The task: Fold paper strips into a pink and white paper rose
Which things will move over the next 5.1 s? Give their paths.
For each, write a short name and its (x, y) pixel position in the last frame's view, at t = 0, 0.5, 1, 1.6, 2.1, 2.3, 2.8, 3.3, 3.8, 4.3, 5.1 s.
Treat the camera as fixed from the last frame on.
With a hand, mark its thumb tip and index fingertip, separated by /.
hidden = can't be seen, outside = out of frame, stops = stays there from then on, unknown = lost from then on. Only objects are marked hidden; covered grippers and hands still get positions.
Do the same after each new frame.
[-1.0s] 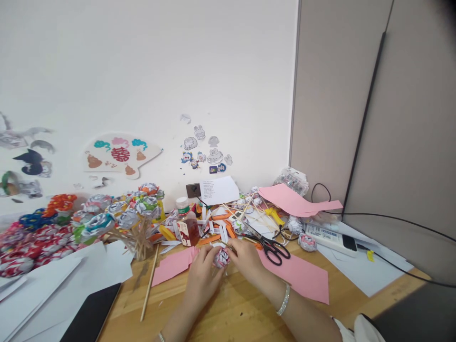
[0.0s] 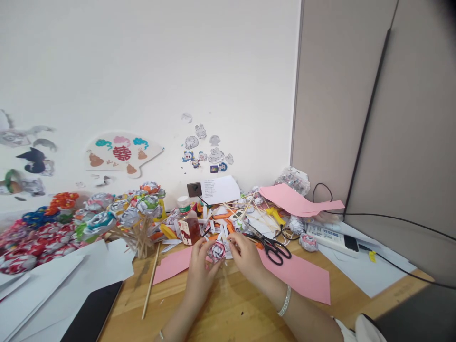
thin wooden stick: (234, 243) (230, 244) (224, 244) hidden hidden hidden hidden hidden (230, 243) (235, 246) (237, 243)
right hand: (232, 244)/(226, 240) (228, 245)/(225, 246) (228, 247)/(221, 244) (227, 248)/(222, 252) (228, 248)/(225, 253) (227, 249)/(226, 254) (228, 248)/(223, 252) (228, 249)/(223, 251) (226, 247)/(224, 247) (229, 247)/(229, 252) (224, 247)/(227, 247)

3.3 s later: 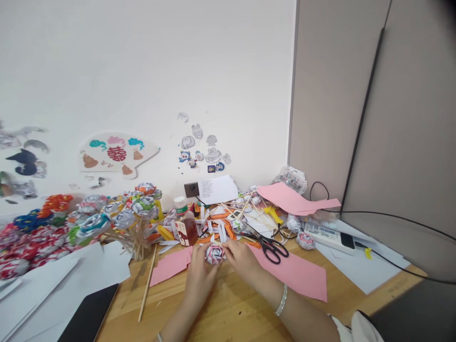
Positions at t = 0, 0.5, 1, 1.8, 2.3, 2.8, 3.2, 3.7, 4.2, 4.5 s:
thin wooden stick: hidden (228, 243) (233, 246) (234, 243) (233, 241) (231, 243) (261, 255) (261, 256) (263, 259) (264, 260)

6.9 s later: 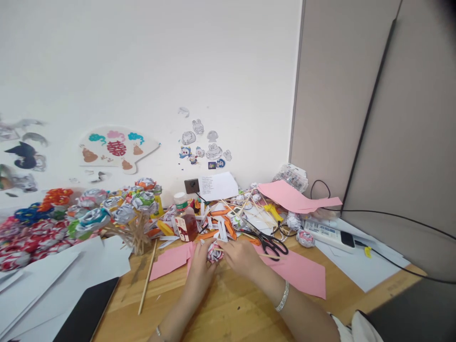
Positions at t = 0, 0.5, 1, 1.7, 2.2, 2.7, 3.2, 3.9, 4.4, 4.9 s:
thin wooden stick: (261, 255) (266, 257) (271, 259) (263, 245) (264, 244) (264, 245) (267, 250) (264, 241) stops
right hand: (225, 251)/(217, 243) (230, 239)/(226, 239) (229, 239)/(227, 237) (227, 240)/(221, 239) (224, 243)/(226, 246) (225, 246)/(221, 244) (229, 246)/(224, 245) (226, 242)/(227, 236) (225, 244)/(225, 242) (227, 244)/(223, 241)

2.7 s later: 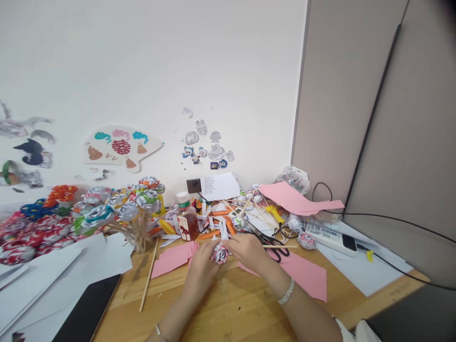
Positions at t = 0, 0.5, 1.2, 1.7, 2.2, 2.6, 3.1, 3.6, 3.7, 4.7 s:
pink and white paper rose: (220, 254) (221, 254) (221, 253) (221, 253) (221, 253) (222, 250) (220, 244) (215, 246) (214, 246) (221, 250)
thin wooden stick: (265, 246) (268, 251) (265, 242) (263, 243) (263, 241) (264, 245) (237, 238) (263, 243) (263, 243) (233, 237)
left hand: (219, 258)/(222, 242) (219, 259)/(222, 241) (219, 257)/(222, 238) (218, 259)/(223, 239) (218, 258)/(223, 240) (221, 258)/(223, 238) (222, 252)/(213, 231) (222, 252)/(213, 231) (219, 252)/(213, 232) (220, 257)/(223, 238)
right hand: (226, 246)/(222, 244) (230, 246)/(225, 244) (227, 242)/(228, 236) (226, 244)/(226, 242) (228, 244)/(224, 241) (232, 242)/(223, 233) (238, 237)/(231, 236) (234, 241)/(231, 244) (232, 245)/(229, 249) (234, 238)/(230, 236)

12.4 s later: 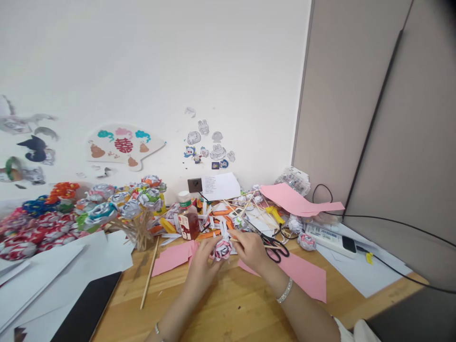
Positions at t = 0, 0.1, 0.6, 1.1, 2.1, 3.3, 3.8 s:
pink and white paper rose: (222, 250) (222, 250) (219, 244) (217, 242) (220, 253) stops
left hand: (222, 257)/(224, 237) (222, 258)/(225, 238) (221, 249)/(208, 228) (218, 248)/(214, 231) (219, 256)/(222, 237) stops
right hand: (233, 240)/(226, 233) (235, 238)/(228, 232) (234, 239)/(229, 236) (232, 241)/(227, 240) (227, 242)/(226, 247) stops

